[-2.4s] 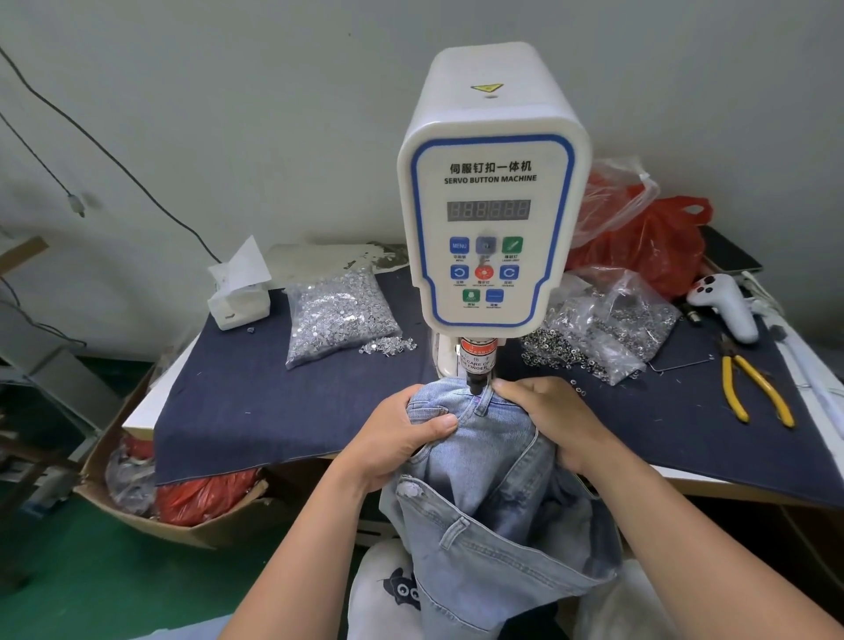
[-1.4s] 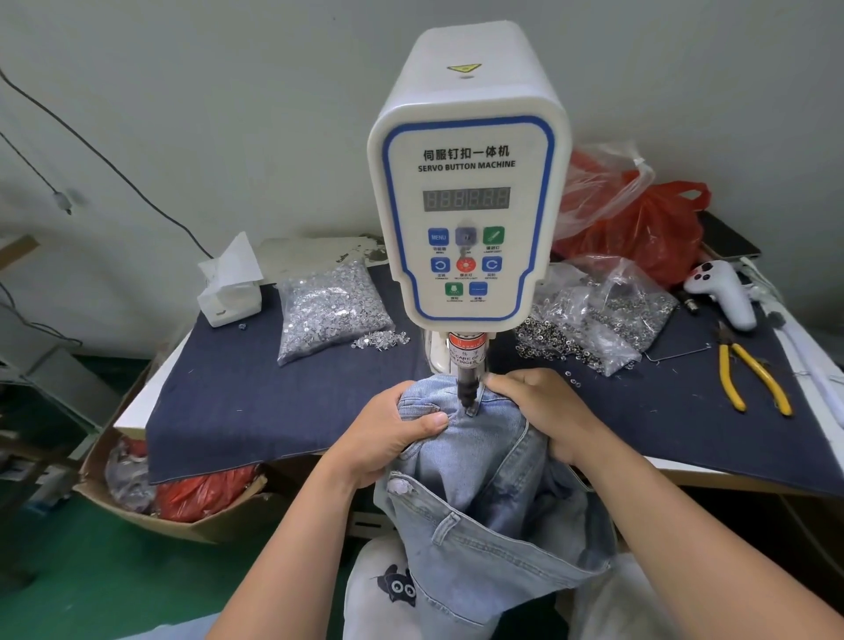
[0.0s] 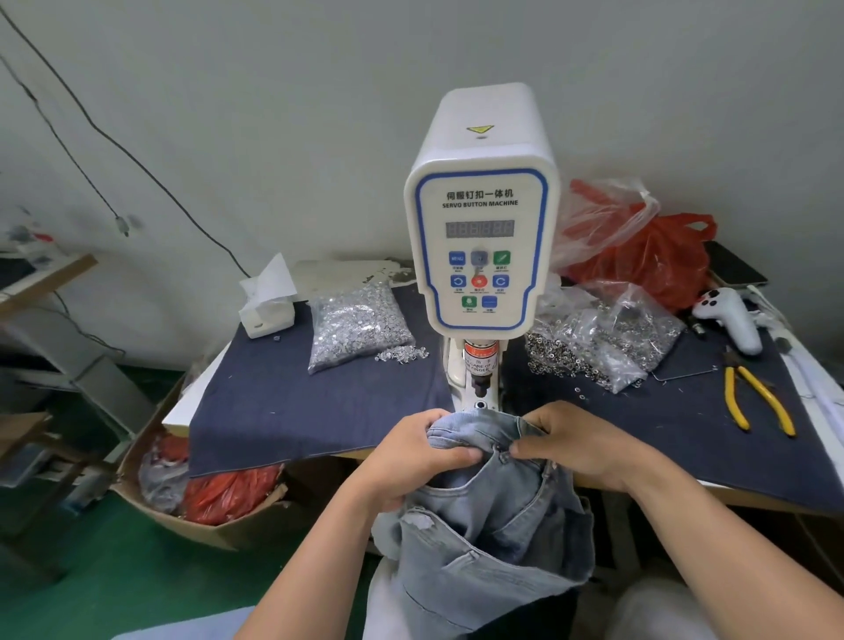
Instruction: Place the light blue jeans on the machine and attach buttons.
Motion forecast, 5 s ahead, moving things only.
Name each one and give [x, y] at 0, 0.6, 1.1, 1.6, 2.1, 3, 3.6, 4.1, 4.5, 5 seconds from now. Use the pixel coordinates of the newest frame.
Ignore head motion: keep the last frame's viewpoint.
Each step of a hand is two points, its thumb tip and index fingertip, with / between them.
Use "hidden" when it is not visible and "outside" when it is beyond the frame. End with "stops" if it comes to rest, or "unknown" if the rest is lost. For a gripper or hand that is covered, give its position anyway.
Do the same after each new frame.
light blue jeans: [481, 525] [513, 531] [475, 507] [473, 487] [471, 491] [470, 500] [467, 505] [462, 512] [447, 520] [449, 520]
left hand: [480, 455]/[472, 439] [463, 476]/[444, 483] [439, 409]/[458, 404] [436, 401]/[459, 407] [436, 406]/[443, 425] [437, 406]/[445, 424] [438, 412]/[434, 433] [438, 427]/[418, 441] [416, 432]/[417, 464] [420, 436]/[425, 452]
right hand: [509, 454]/[524, 460] [521, 417]/[504, 426] [535, 391]/[541, 413] [573, 373]/[582, 366] [584, 365]/[586, 378] [562, 349]/[567, 371] [519, 397]/[515, 394] [486, 399]/[485, 405] [478, 394]/[475, 401] [513, 399]/[501, 418]

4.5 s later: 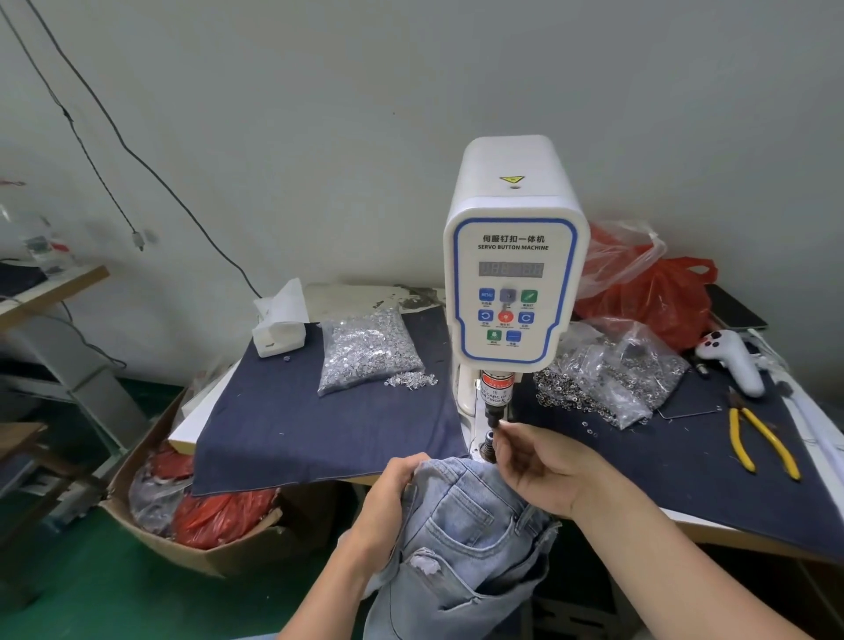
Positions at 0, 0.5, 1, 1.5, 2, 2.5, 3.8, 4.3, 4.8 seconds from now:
light blue jeans: [459, 552] [462, 551] [502, 553] [538, 549] [538, 566] [543, 572] [543, 577] stops
left hand: [430, 460]/[429, 493] [435, 464]/[438, 481] [397, 419]/[409, 422] [391, 376]/[390, 379] [414, 397]/[415, 392] [488, 429]/[486, 425] [490, 433]/[492, 428] [494, 435]/[493, 428] [490, 506]/[478, 478]
right hand: [491, 425]/[488, 431] [525, 431]/[512, 449] [507, 489]/[533, 499] [512, 491]/[542, 495] [511, 489]/[539, 495] [510, 491]/[539, 496] [510, 492]/[535, 497] [509, 491]/[535, 499] [513, 484]/[526, 501]

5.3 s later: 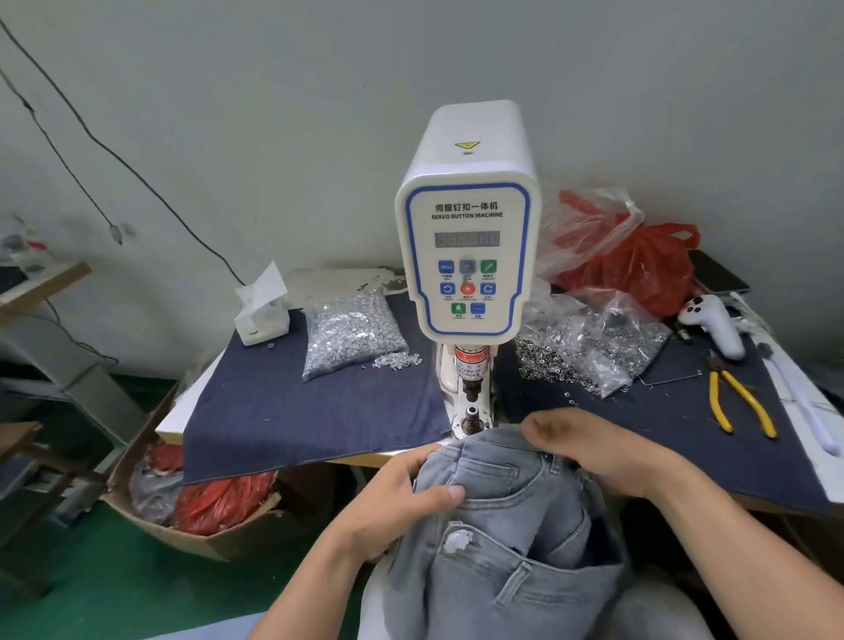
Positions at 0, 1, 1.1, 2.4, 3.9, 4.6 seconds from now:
light blue jeans: [508, 541] [499, 505] [500, 502] [506, 496] [496, 495] [498, 497]
left hand: [472, 485]/[476, 456] [452, 408]/[471, 413] [448, 397]/[469, 406] [453, 393]/[443, 433] [455, 386]/[461, 401] [456, 386]/[461, 404]
right hand: [512, 429]/[514, 452] [505, 422]/[489, 419] [506, 424]/[490, 413] [498, 395]/[487, 402] [498, 405]/[501, 420] [502, 409]/[502, 422]

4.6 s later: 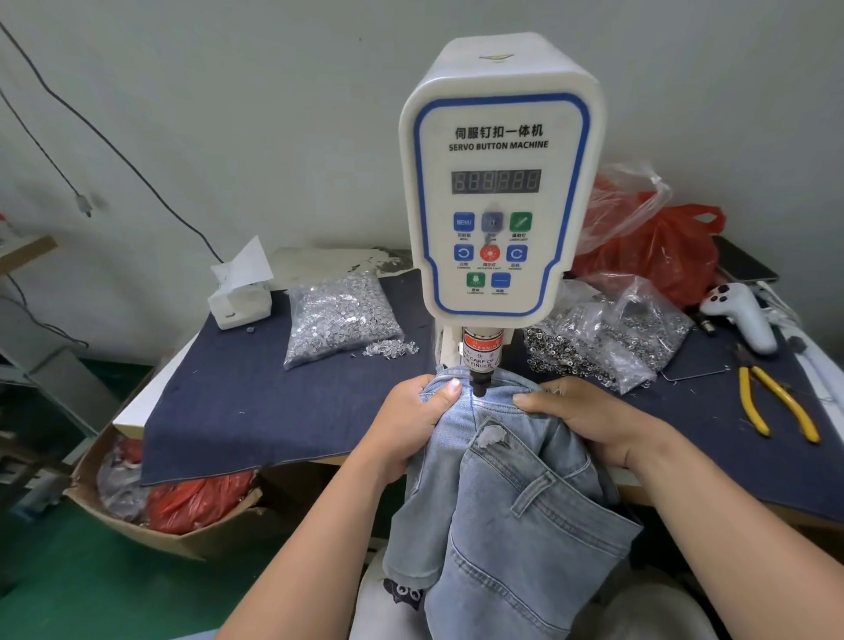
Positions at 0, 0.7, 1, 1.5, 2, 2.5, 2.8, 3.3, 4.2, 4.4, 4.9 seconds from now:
light blue jeans: [508, 508] [510, 508] [510, 511] [511, 510] [504, 509] [498, 505] [505, 519] [470, 517] [405, 491] [407, 497] [446, 496]
left hand: [459, 378]/[466, 400] [460, 377]/[467, 393] [459, 378]/[468, 391] [461, 382]/[467, 392] [457, 386]/[463, 393] [446, 397]/[454, 398] [459, 404]/[471, 397] [442, 409]/[450, 422] [368, 355]/[344, 345] [373, 363]/[343, 352] [383, 365]/[395, 379]
right hand: [513, 406]/[511, 420] [513, 409]/[517, 419] [514, 409]/[510, 421] [513, 410]/[507, 418] [514, 399]/[507, 416] [547, 427]/[532, 414] [514, 416]/[530, 434] [550, 369]/[558, 376] [561, 365]/[567, 360] [570, 363]/[571, 368] [573, 361]/[573, 365]

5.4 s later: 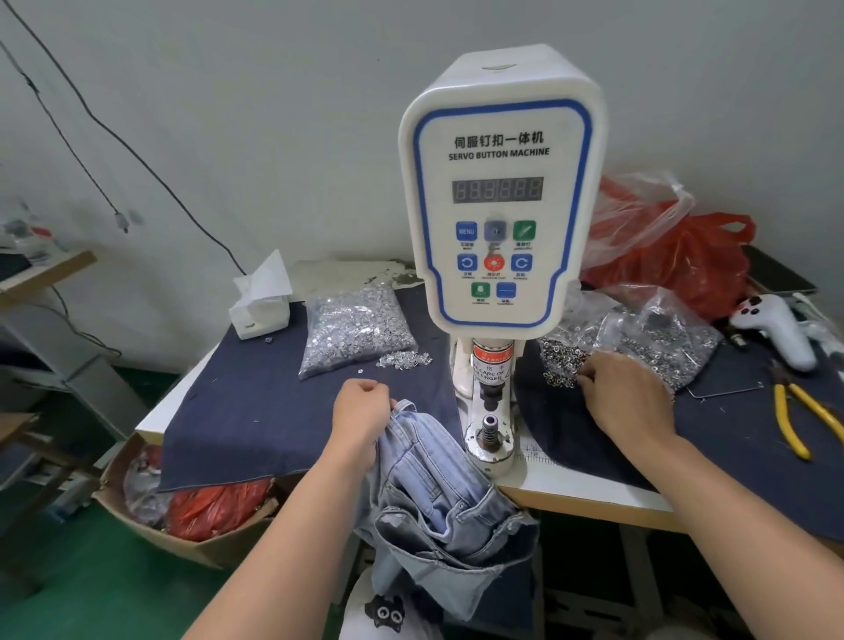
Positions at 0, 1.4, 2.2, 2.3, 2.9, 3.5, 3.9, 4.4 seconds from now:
light blue jeans: [442, 512] [402, 502] [402, 503] [406, 508] [473, 560] [502, 571] [502, 578] [479, 571]
small silver rivet: hidden hidden hidden hidden [465, 414] [495, 434] [499, 417] [489, 415]
left hand: [377, 398]/[379, 399] [355, 370]/[356, 370] [381, 365]/[384, 365] [389, 372]/[396, 372] [460, 413]/[464, 410] [512, 427]/[512, 455] [483, 435]/[495, 447] [453, 438]/[467, 445]
right hand: [582, 373]/[587, 379] [491, 403]/[495, 415] [490, 405]/[485, 420] [492, 402]/[485, 418] [513, 392]/[495, 410] [501, 438]/[502, 431] [504, 415]/[503, 421] [491, 416]/[494, 415]

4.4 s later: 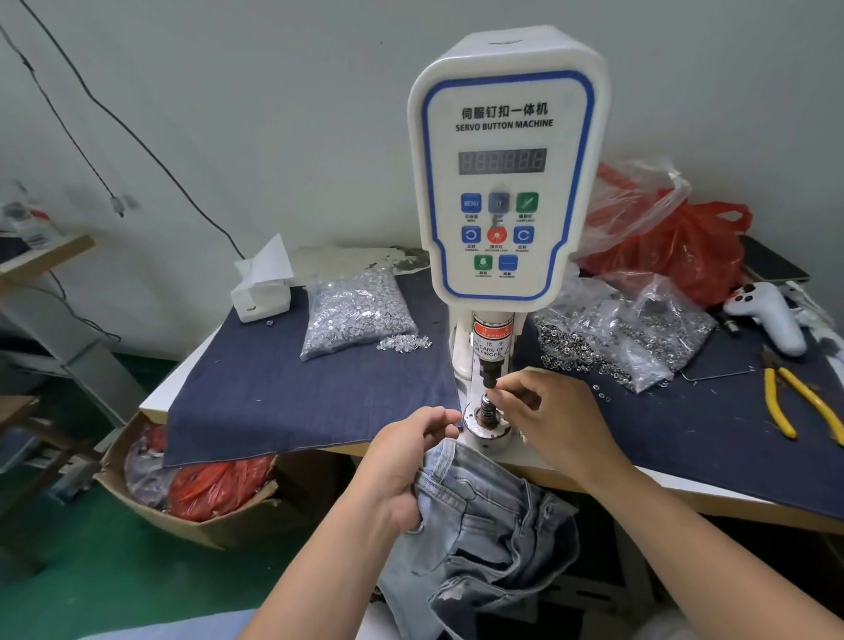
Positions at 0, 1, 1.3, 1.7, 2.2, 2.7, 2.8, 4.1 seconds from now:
light blue jeans: [477, 538] [477, 542] [483, 538] [522, 538] [529, 530] [533, 512] [530, 505] [534, 493]
left hand: [453, 414]/[467, 421] [448, 406]/[461, 417] [447, 370]/[460, 393] [464, 458]/[470, 463] [471, 433]/[492, 434] [467, 394]/[487, 400] [464, 378]/[485, 388] [470, 375]/[477, 398]
right hand: [491, 393]/[493, 393] [505, 391]/[502, 394] [502, 490]/[522, 492] [521, 432]/[536, 449] [533, 450]/[528, 463] [526, 410]/[509, 422] [521, 401]/[508, 413] [537, 401]/[558, 417]

